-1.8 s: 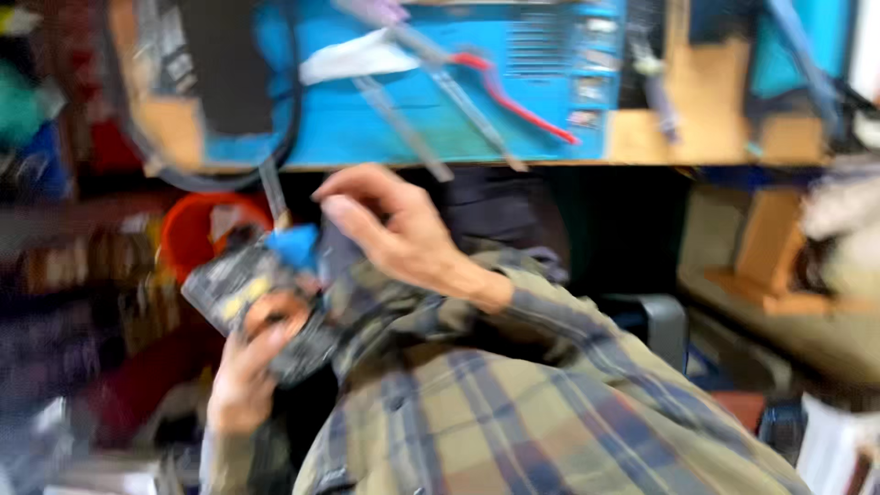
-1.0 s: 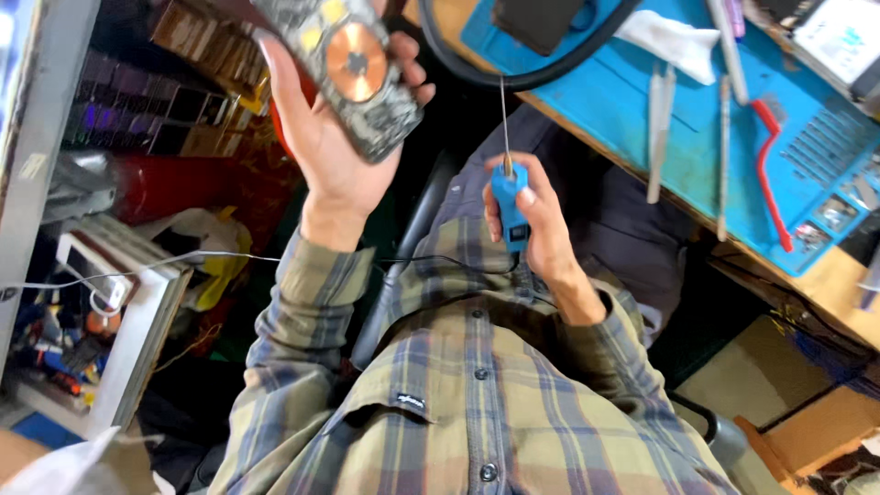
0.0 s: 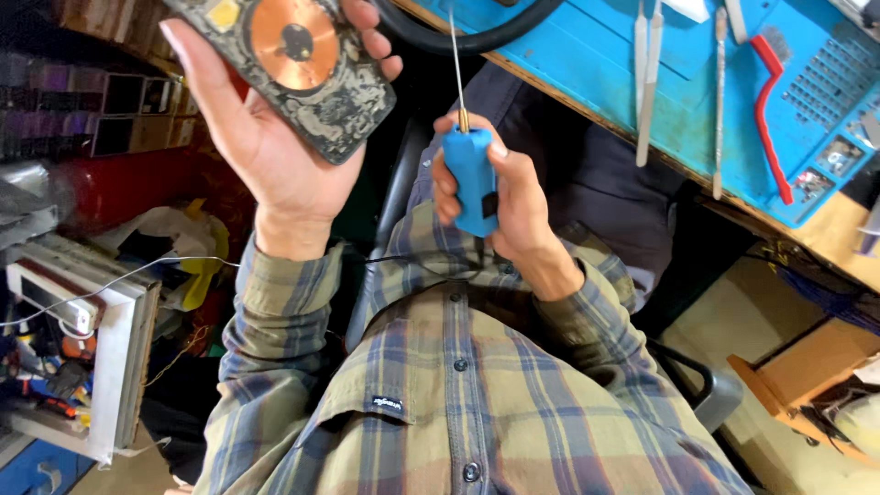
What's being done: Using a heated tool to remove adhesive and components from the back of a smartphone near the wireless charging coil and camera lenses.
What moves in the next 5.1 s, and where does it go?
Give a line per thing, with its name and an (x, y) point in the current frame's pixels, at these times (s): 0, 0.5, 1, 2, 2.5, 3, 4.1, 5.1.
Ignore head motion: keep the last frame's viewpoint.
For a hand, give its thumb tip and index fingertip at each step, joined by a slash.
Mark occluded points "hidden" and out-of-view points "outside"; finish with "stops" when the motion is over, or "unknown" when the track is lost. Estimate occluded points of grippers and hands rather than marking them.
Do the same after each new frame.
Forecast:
smartphone with exposed copper charging coil: (289, 41) (314, 51) (306, 54) (305, 50) (305, 54) (315, 61) (335, 64) (304, 63)
blue corded tool with metal rod tip: (472, 173) (488, 158) (470, 162) (449, 170) (435, 176) (428, 183) (415, 201) (423, 198)
left hand: (181, 51)/(341, 11) (220, 58)/(373, 30) (218, 68)/outside (211, 61)/outside (221, 69)/outside (228, 72)/(343, 10) (254, 74)/(355, 12) (211, 77)/(303, 22)
right hand: (490, 143)/(438, 132) (506, 136)/(461, 106) (468, 164)/(442, 131) (443, 180)/(431, 152) (424, 187)/(423, 153) (419, 197)/(415, 160) (407, 216)/(398, 174) (418, 212)/(412, 178)

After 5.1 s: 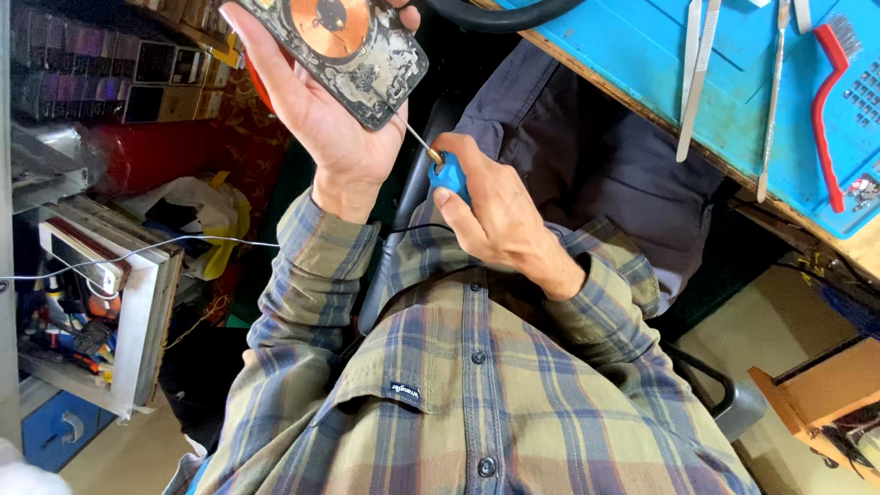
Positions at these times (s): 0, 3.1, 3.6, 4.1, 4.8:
smartphone with exposed copper charging coil: (333, 21) (326, 29) (346, 32) (372, 34) (394, 29)
blue corded tool with metal rod tip: (447, 177) (446, 189) (435, 184) (459, 162) (465, 167)
left hand: (235, 31)/outside (231, 55)/outside unknown
right hand: (441, 191)/(436, 155) (441, 201)/(431, 169) (428, 198)/(422, 163) (450, 170)/(447, 144) (457, 175)/(451, 141)

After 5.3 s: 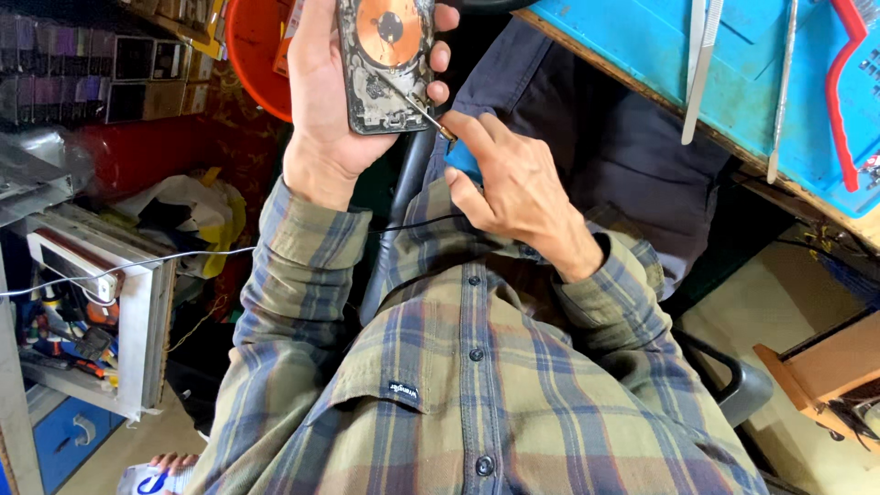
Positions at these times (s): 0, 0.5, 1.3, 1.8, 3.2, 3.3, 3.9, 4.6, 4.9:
smartphone with exposed copper charging coil: (389, 28) (393, 41) (401, 46) (403, 49) (360, 27) (339, 24) (341, 32) stops
blue corded tool with metal rod tip: (462, 155) (464, 159) (473, 157) (477, 159) (462, 168) (452, 172) (436, 175) stops
left hand: outside outside/(432, 19) outside/(461, 7) outside/(462, 13) (250, 9)/outside (236, 37)/outside (243, 42)/(378, 10) (252, 53)/(391, 21) (255, 63)/(390, 13)
right hand: (452, 171)/(444, 124) (448, 175)/(435, 105) (461, 177)/(452, 125) (463, 184)/(454, 125) (450, 183)/(442, 139) (441, 188)/(435, 149) (427, 193)/(418, 143) stops

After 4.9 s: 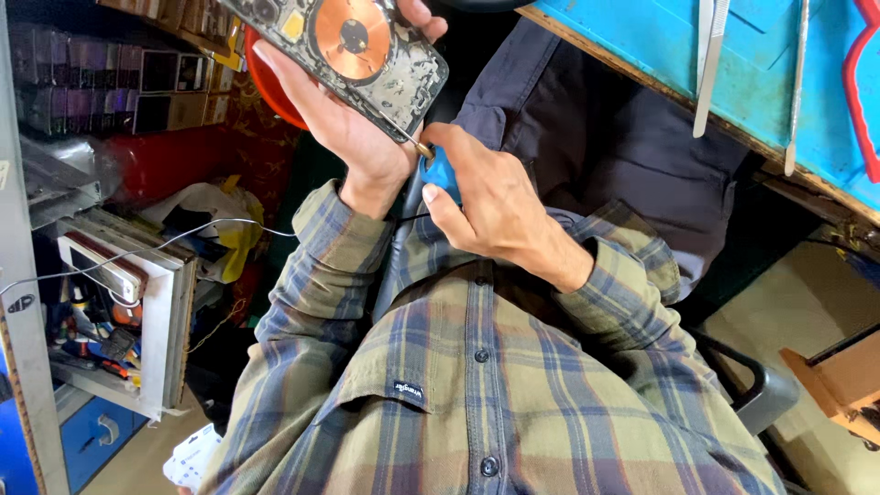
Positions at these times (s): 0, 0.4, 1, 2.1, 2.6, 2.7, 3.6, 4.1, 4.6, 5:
smartphone with exposed copper charging coil: (349, 33) (353, 36) (349, 30) (344, 28) (339, 24) (341, 24) (342, 22) (355, 22) (332, 22) (334, 25)
left hand: (264, 63)/(392, 11) (266, 60)/(401, 18) (258, 53)/outside (253, 45)/outside (241, 39)/outside (248, 38)/outside (253, 38)/outside (260, 19)/outside (246, 54)/outside (247, 47)/outside
right hand: (430, 186)/(423, 140) (431, 185)/(425, 136) (438, 187)/(429, 139) (443, 191)/(437, 163) (442, 188)/(434, 153) (438, 191)/(431, 155) (434, 187)/(424, 161) (434, 186)/(426, 157) (443, 193)/(430, 166) (434, 194)/(425, 164)

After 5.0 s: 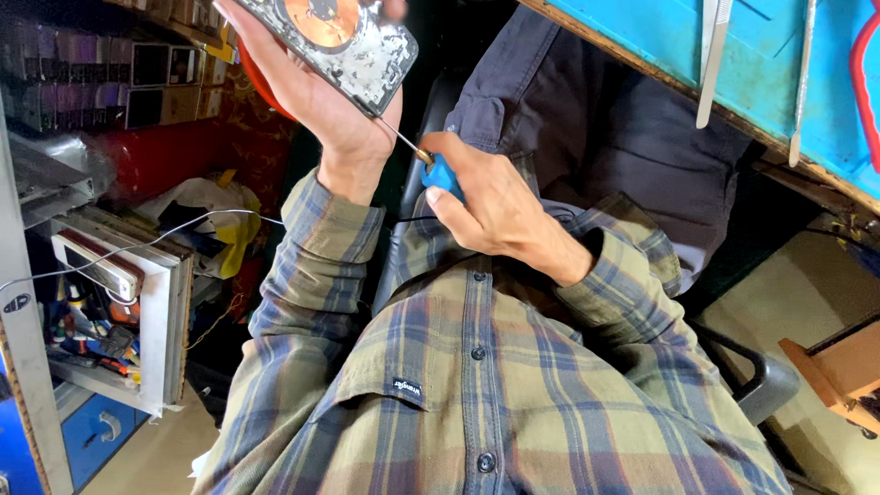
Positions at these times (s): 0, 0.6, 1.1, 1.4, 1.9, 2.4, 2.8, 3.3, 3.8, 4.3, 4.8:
smartphone with exposed copper charging coil: (326, 15) (327, 16) (332, 16) (342, 15) (346, 17) (356, 14) (374, 56) (574, 73) (619, 49) (646, 13) (650, 3)
blue corded tool with metal rod tip: (440, 176) (442, 178) (438, 171) (435, 170) (437, 169) (441, 184) (520, 125) (552, 216) (545, 214) (550, 206) (520, 194)
left hand: (236, 39)/outside (237, 42)/outside (238, 40)/(338, 10) (243, 32)/outside (247, 26)/outside (254, 12)/outside (293, 24)/outside (586, 92)/(581, 49) (614, 86)/(589, 60) (651, 49)/(602, 50) (538, 110)/(571, 129)
right hand: (432, 189)/(422, 159) (433, 188)/(422, 165) (431, 185)/(420, 154) (429, 182)/(415, 150) (433, 181)/(417, 146) (436, 202)/(418, 157) (533, 103)/(483, 62) (573, 228)/(560, 144) (548, 228)/(558, 148) (550, 219)/(562, 137) (500, 203)/(526, 142)

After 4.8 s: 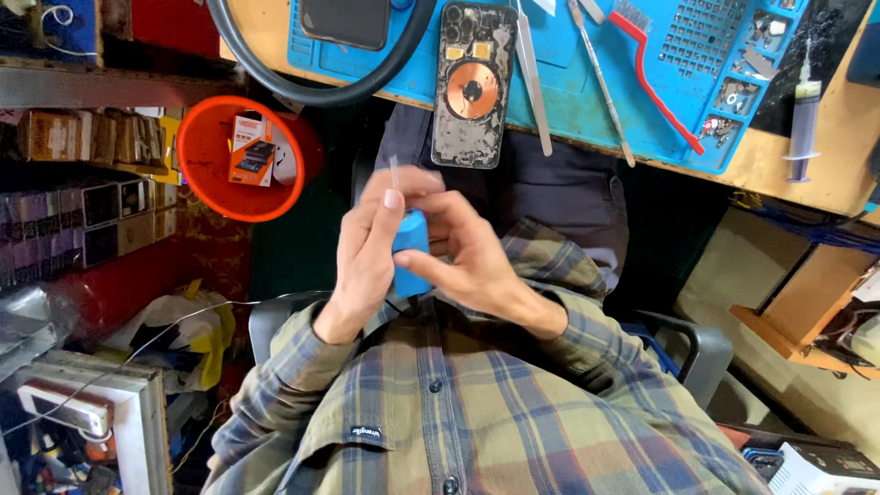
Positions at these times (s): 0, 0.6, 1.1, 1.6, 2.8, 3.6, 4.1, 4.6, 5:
blue corded tool with metal rod tip: (410, 250) (369, 255) (353, 263) hidden (359, 269) hidden hidden hidden (369, 291)
metal tweezers: (532, 78) (544, 35) (401, 161) (369, 202) (388, 193) (379, 197) (367, 198) (362, 201) hidden
left hand: (395, 186)/(434, 191) (355, 196)/(383, 196) (342, 206)/(372, 196) (345, 209)/(366, 215) (357, 209)/(383, 216) (373, 196)/(379, 241) (354, 195)/(380, 209) (372, 199)/(374, 247) (368, 211)/(375, 228)
right hand: (399, 261)/(407, 207) (535, 60)/(553, 80) (421, 182)/(397, 142) (373, 208)/(364, 195) (391, 208)/(389, 184) (395, 203)/(389, 204) (385, 203)/(379, 203) (383, 206)/(372, 208) (180, 222)/(89, 224)

